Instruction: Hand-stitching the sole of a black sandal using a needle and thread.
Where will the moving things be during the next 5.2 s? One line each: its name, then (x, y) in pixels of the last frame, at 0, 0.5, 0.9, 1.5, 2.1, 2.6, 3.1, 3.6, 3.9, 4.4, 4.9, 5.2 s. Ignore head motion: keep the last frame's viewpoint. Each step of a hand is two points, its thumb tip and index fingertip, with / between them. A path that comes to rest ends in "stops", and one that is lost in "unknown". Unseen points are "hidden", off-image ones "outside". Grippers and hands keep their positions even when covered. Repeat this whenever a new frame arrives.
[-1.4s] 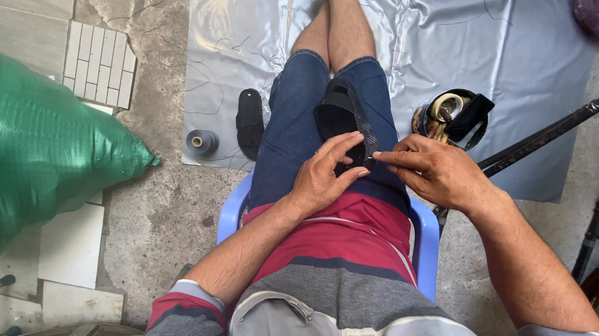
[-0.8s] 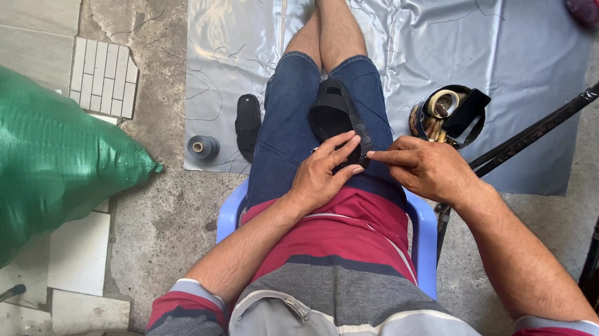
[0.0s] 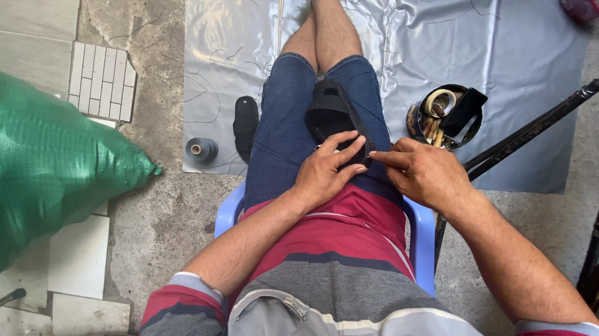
wooden-handled stitching awl: (373, 156) (379, 152) (376, 153) (357, 169) (357, 171) (361, 170) (359, 171) (395, 176) (379, 181) (353, 175) (385, 175) (403, 174)
left hand: (364, 167)/(364, 138) (372, 164)/(373, 136) (369, 166)/(371, 136) (346, 181)/(346, 175) (346, 182)/(347, 177) (350, 171)/(354, 166) (349, 177)/(362, 157) (337, 168)/(353, 151) (336, 182)/(342, 146) (334, 174)/(332, 145) (318, 170)/(322, 163) (322, 178)/(328, 169)
right hand: (392, 167)/(373, 157) (392, 163)/(381, 154) (384, 161)/(376, 153) (366, 182)/(359, 170) (367, 179)/(361, 171) (366, 177)/(359, 167) (371, 185)/(361, 172) (375, 182)/(372, 161) (362, 178)/(361, 178) (340, 177)/(335, 167) (535, 173)/(546, 150) (382, 173)/(386, 149)

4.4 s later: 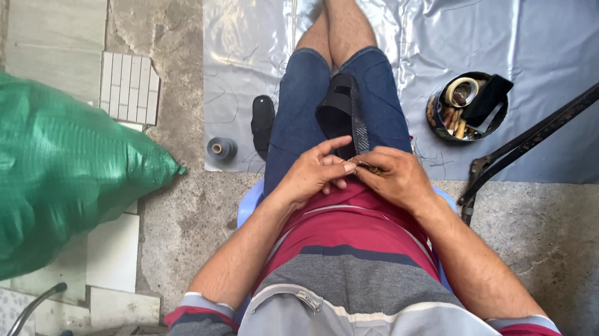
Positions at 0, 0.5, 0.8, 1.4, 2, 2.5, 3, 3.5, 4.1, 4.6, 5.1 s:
black slide sandal: (343, 116) (346, 120) (346, 120) (357, 129) (350, 124) (348, 123) (349, 124) (348, 122) stops
wooden-handled stitching awl: (369, 166) (401, 165) (420, 164) (399, 159) (399, 161) (399, 164) (402, 161) (402, 161) (386, 176) (508, 101) outside
left hand: (350, 166)/(347, 138) (334, 162)/(338, 156) (338, 170)/(344, 161) (331, 180)/(343, 189) (359, 172)/(359, 155) (355, 161)/(359, 151) (353, 164)/(359, 153) (352, 163)/(357, 150) (366, 185)/(368, 177) (126, 122)/(136, 111) (206, 149)/(201, 146)
right hand: (356, 169)/(351, 159) (563, 158)/(574, 133) (398, 164)/(402, 140) (378, 162)/(376, 162) (377, 164)/(375, 167) (376, 165)/(376, 168) (380, 162)/(380, 166) (380, 163)/(380, 167) (365, 177)/(366, 181) (519, 60)/(507, 40) outside

